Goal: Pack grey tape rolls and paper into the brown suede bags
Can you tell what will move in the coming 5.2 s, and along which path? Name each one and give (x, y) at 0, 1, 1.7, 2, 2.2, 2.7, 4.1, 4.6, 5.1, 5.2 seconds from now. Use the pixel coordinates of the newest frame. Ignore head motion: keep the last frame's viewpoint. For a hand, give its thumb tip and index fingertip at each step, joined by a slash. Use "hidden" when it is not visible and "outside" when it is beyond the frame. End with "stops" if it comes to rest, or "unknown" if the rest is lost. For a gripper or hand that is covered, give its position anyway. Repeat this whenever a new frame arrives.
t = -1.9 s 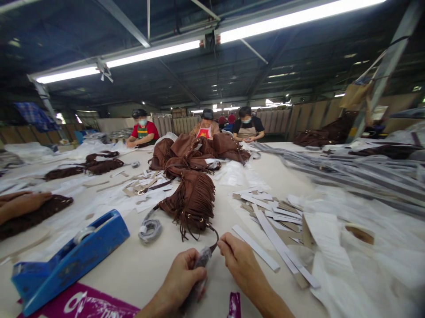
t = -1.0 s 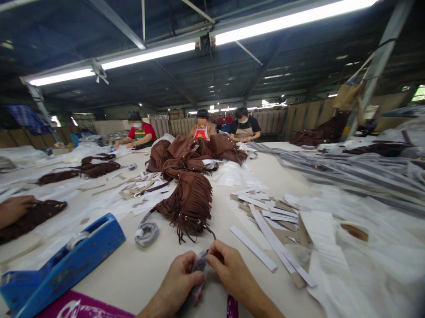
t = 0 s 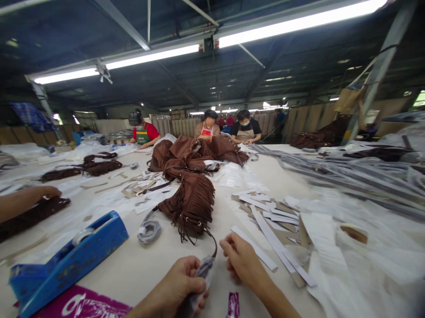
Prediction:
grey wrapped strap roll: (201, 276) (199, 273) (205, 268) (201, 269) (202, 280) (226, 251) (228, 203) (220, 226) (208, 211) (201, 204)
left hand: (205, 289)/(204, 274) (204, 253)/(206, 263) (205, 247)/(214, 250) unknown
right hand: (222, 241)/(224, 250) (198, 241)/(207, 237) (204, 227)/(203, 236) (199, 228)/(200, 232) (205, 226)/(206, 230) (233, 287)/(237, 283) (225, 204)/(222, 202) (224, 232)/(213, 231) (219, 218)/(213, 217) (237, 218)/(231, 217)

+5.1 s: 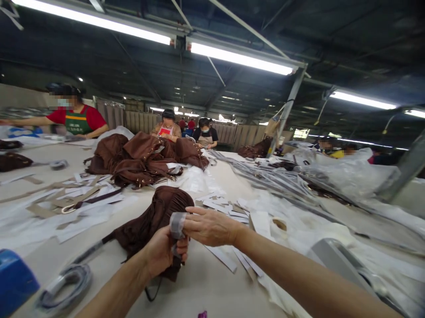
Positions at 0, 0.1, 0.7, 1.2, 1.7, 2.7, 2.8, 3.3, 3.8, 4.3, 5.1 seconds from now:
grey wrapped strap roll: (177, 226) (170, 219) (187, 240) (185, 239) (194, 251) (207, 266) (208, 268) (204, 245) (203, 238) (210, 248) (207, 245)
white and tan paper strip: hidden hidden hidden (218, 250) (219, 254) (208, 247) (210, 249) (207, 233) (216, 256) (204, 237) (212, 269)
left hand: (182, 224)/(181, 236) (178, 222)/(177, 229) (185, 234)/(186, 237) (186, 233)/(186, 242) (182, 249)/(189, 251) unknown
right hand: (191, 233)/(182, 232) (208, 229)/(201, 229) (220, 249)/(217, 255) (221, 246)/(220, 257) (215, 242)/(221, 248) (210, 276)/(197, 241) (212, 278)/(199, 244) (210, 243)/(210, 226) (218, 260)/(217, 278) (209, 248)/(206, 261) (209, 258)/(212, 254)

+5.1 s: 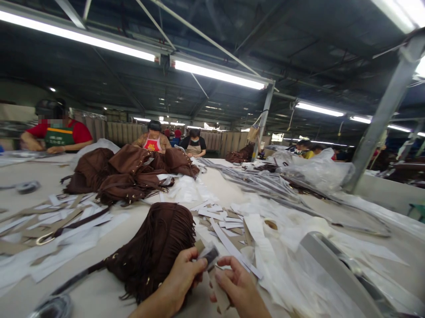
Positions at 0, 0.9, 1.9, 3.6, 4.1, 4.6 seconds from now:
grey wrapped strap roll: (209, 257) (209, 268) (209, 269) hidden hidden (217, 253)
white and tan paper strip: (216, 281) (217, 265) (209, 265) hidden hidden (213, 254)
left hand: (211, 260)/(206, 264) (212, 273)/(214, 278) (212, 268)/(213, 281) unknown
right hand: (213, 269)/(214, 266) (217, 266)/(219, 270) (212, 263)/(206, 273) (374, 270)/(383, 280) (392, 280)/(398, 288) outside

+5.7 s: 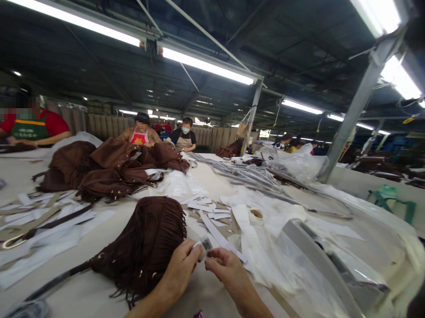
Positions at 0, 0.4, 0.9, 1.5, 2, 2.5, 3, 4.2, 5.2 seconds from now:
brown suede fringed bag: (145, 246) (145, 246) (145, 246) (145, 246) (145, 246) (152, 248) (137, 245) (136, 260) (143, 252)
grey wrapped strap roll: (204, 247) (208, 252) (211, 257) (207, 253) (210, 260) (199, 248) (188, 237) stops
white and tan paper strip: (199, 249) (205, 255) (208, 259) (205, 254) (209, 258) hidden hidden hidden hidden
left hand: (203, 245)/(198, 259) (203, 248)/(204, 263) (206, 256)/(210, 269) (204, 259)/(204, 261) (211, 268)/(208, 251) (101, 273)/(124, 243) (102, 289)/(101, 291) (114, 310)/(120, 296) outside
right hand: (205, 260)/(206, 261) (206, 260)/(212, 250) (206, 263)/(213, 265) (211, 257)/(205, 258) unknown

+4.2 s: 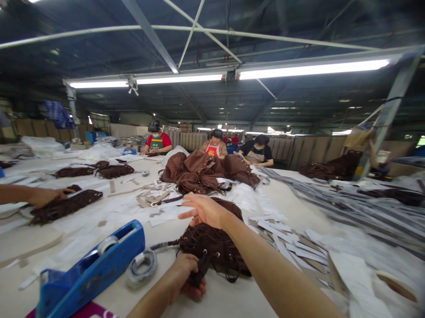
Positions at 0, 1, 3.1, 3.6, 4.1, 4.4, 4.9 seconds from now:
white tissue paper sheet: hidden hidden hidden hidden outside outside (208, 307)
left hand: (200, 270)/(202, 263) (199, 275)/(205, 279) (218, 285)/(222, 299) (215, 293)/(219, 304) (210, 279)/(218, 295) (213, 264)/(218, 281) (208, 285)/(209, 277)
right hand: (189, 205)/(181, 205) (201, 247)/(188, 238) (197, 255)/(190, 239) unknown

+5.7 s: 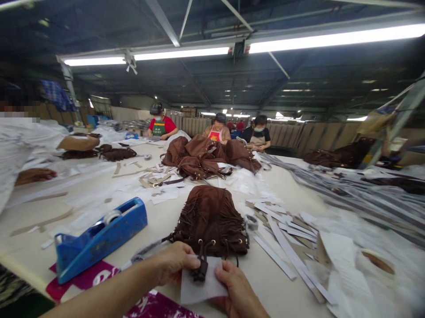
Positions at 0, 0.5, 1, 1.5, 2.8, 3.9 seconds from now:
white tissue paper sheet: (203, 283) (197, 278) (201, 276) (207, 278) (203, 293) (213, 287)
left hand: (199, 269)/(195, 260) (201, 267)/(199, 260) (197, 263)/(203, 235) (205, 265)/(204, 239) (209, 279)/(205, 270) (206, 280)/(205, 268)
right hand: (211, 266)/(210, 264) (213, 261)/(214, 274) (231, 245)/(233, 246) (238, 236)/(243, 245) (215, 267)/(219, 282) (222, 265)/(226, 275)

